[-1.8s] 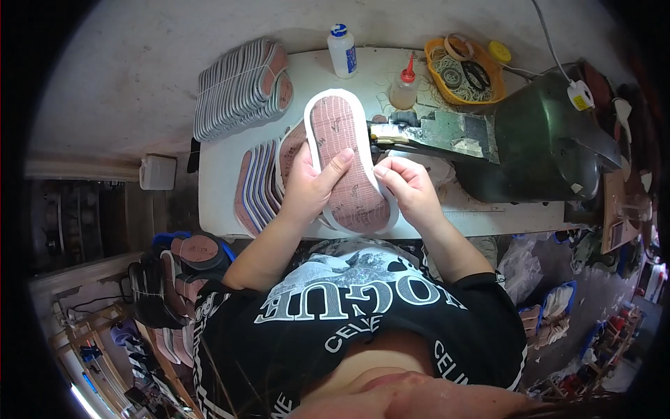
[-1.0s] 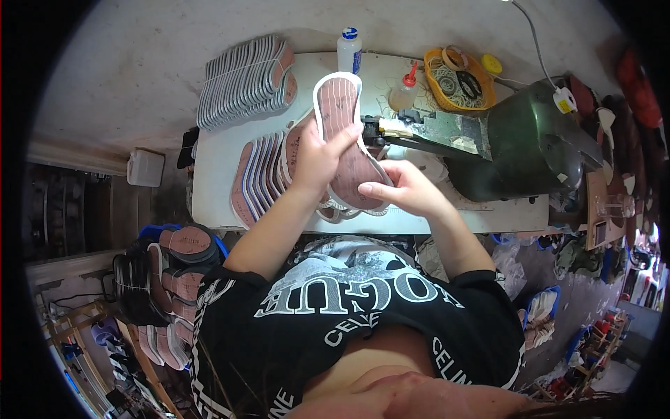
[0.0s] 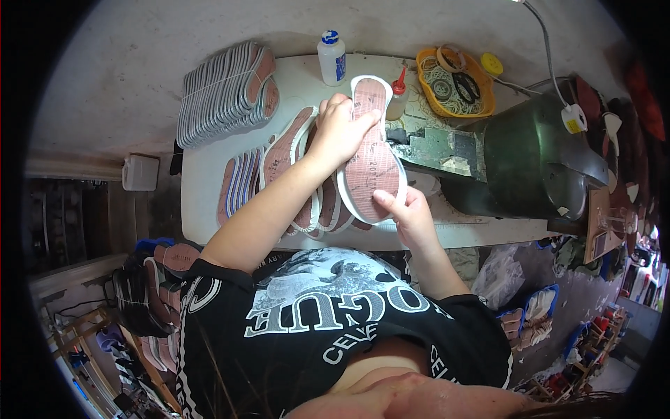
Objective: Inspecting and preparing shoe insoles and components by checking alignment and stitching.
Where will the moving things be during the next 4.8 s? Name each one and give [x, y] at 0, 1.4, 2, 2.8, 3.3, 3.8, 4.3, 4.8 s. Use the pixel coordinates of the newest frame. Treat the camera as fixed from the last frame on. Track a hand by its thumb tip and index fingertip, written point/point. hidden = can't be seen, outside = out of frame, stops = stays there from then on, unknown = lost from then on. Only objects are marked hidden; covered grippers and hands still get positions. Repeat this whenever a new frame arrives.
pink insole with white edging: [371, 152] [356, 141] [346, 135] [334, 185] [367, 185] [370, 167] [369, 136] [359, 133]
left hand: [377, 116]/[359, 113] [364, 156]/[376, 133] [359, 140]/[344, 128] [365, 145]/[340, 160] [366, 158]/[347, 169] [364, 126]/[340, 145] [362, 133]/[379, 101] [357, 135]/[345, 120]
right hand: [381, 194]/[372, 187] [369, 171]/[356, 171] [374, 160]/[356, 159] [363, 168]/[355, 164] [373, 167]/[364, 167] [364, 210]/[355, 213] [367, 169]/[355, 174] [378, 154]/[355, 160]

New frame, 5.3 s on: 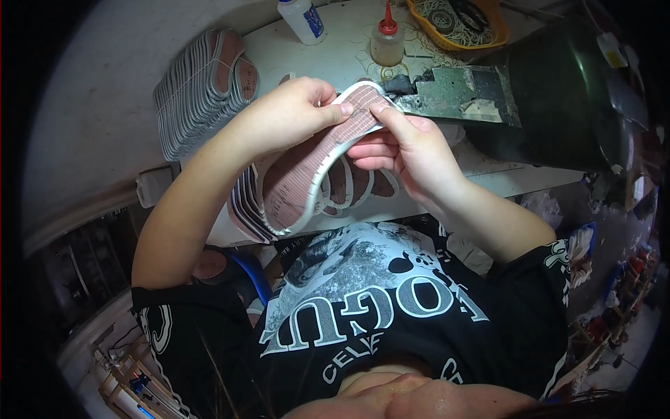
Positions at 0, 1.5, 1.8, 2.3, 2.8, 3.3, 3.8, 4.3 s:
pink insole with white edging: [317, 155] [214, 220] [243, 195] [259, 185] stops
pink insole with white edging: hidden hidden [246, 193] [241, 202] [334, 188] [358, 145] [364, 128] [380, 112]
left hand: [351, 112]/[330, 124] [213, 163]/[235, 151] [243, 192]/[230, 200] [223, 211]/[219, 195] [296, 171]/[329, 131] [375, 157]/[347, 125] [365, 91]/[341, 72] [370, 65]/[341, 60]
right hand: [381, 103]/[358, 122] [281, 239]/[310, 237] [280, 177]/[281, 139] [310, 235]/[300, 211] [360, 185]/[327, 178] [386, 169]/[377, 166] [392, 165]/[377, 157] [407, 150]/[391, 141]

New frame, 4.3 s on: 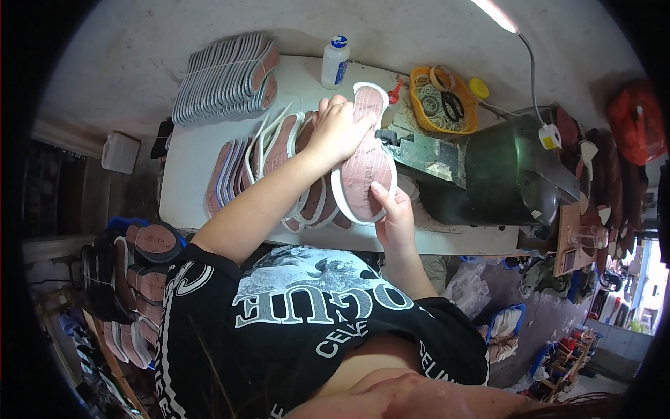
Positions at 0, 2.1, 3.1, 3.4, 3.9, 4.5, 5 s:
pink insole with white edging: [365, 155] [338, 180] [365, 153] [358, 134] [355, 142] [314, 178] [361, 188]
left hand: [371, 119]/[350, 109] [363, 149]/[331, 160] [361, 118]/[331, 134] [360, 112]/[350, 81] [356, 143]/[348, 124] [357, 151]/[335, 160] [368, 147]/[345, 172]
right hand: [378, 185]/[367, 178] [350, 183]/[341, 182] [361, 188]/[348, 191] [364, 168]/[350, 170] [367, 154]/[346, 155] [376, 147]/[355, 158] [371, 214]/[360, 212]

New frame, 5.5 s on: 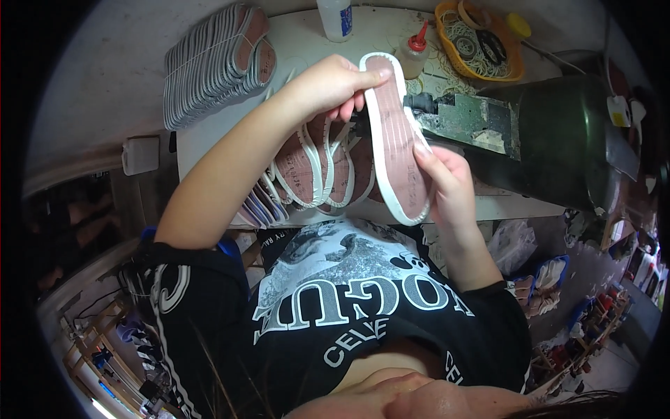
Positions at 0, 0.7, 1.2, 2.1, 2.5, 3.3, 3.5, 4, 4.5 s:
pink insole with white edging: [397, 141] [296, 152] [302, 159] stops
pink insole with white edging: hidden [223, 177] [349, 195] [384, 133] [391, 126] [366, 103] [357, 106] [345, 157] [384, 154]
left hand: [393, 75]/[360, 104] [239, 179]/[213, 180] [357, 152]/[365, 133] [389, 92]/[368, 78] [396, 78]/[370, 71] [381, 104]/[363, 76] [374, 99]/[346, 77] [381, 116]/[350, 120] [383, 127]/[363, 128]
right hand: [420, 149]/[403, 155] [315, 200]/[322, 164] [388, 233]/[363, 204] [398, 176]/[386, 167] [396, 183]/[381, 179] [397, 129]/[372, 122] [403, 120]/[374, 120] [403, 127]/[385, 125] [401, 136]/[390, 139]

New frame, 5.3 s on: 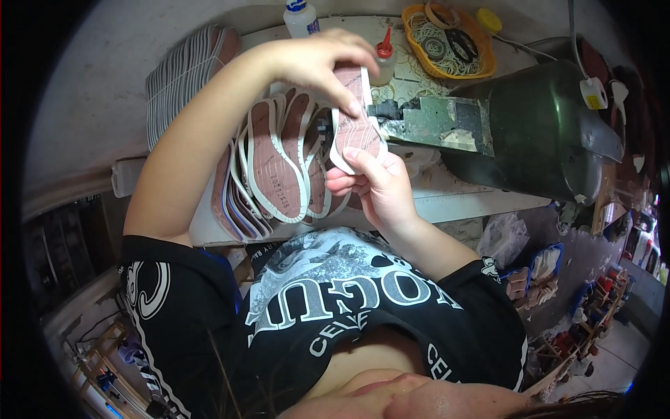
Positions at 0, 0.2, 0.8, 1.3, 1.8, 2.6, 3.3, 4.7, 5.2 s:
pink insole with white edging: [354, 115] [351, 111] [293, 146] [364, 181] [364, 144] [273, 167] stops
pink insole with white edging: [221, 194] [221, 194] hidden hidden hidden [207, 189] [350, 141] [347, 127] [351, 123]
left hand: [354, 107]/[375, 67] [352, 117]/[354, 79] [345, 123]/[322, 120] [361, 130]/[340, 157] [348, 84]/[327, 113] [198, 197]/[174, 169] [358, 152]/[351, 129] [351, 78]/[328, 79] [340, 115]/[330, 90]
right hand: [356, 150]/[339, 156] [359, 137]/[340, 140] [366, 123]/[346, 131] [373, 161]/[360, 170] [383, 155]/[362, 158] [280, 231]/[278, 204] [364, 185]/[356, 191] [357, 171]/[341, 177] [349, 143]/[327, 144]

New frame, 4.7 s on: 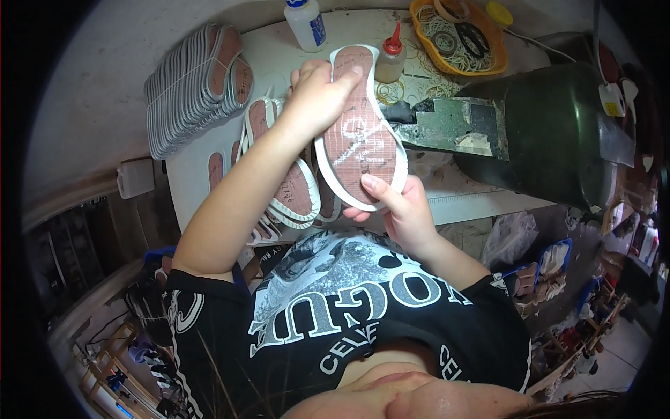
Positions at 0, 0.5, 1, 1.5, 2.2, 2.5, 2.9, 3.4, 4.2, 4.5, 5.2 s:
pink insole with white edging: [358, 131] [348, 128] [326, 126] [313, 154] [365, 176] [363, 159] [363, 127] [360, 124] [323, 187] [388, 189] [336, 147]
left hand: [361, 77]/[335, 78] [351, 119]/[338, 91] [339, 109]/[323, 96] [348, 121]/[328, 122] [365, 147]/[350, 155] [360, 124]/[342, 141] [351, 78]/[317, 85] [359, 124]/[348, 88] [360, 137]/[333, 149] [375, 133]/[344, 172] [312, 78]/[317, 111]
right hand: [369, 178]/[353, 183] [361, 150]/[337, 150] [366, 135]/[343, 133] [382, 130]/[362, 131] [387, 162]/[379, 166] [364, 228]/[359, 231] [373, 174]/[360, 182] [372, 151]/[352, 153] [384, 140]/[362, 148] [402, 181]/[384, 176] [367, 167]/[350, 171]

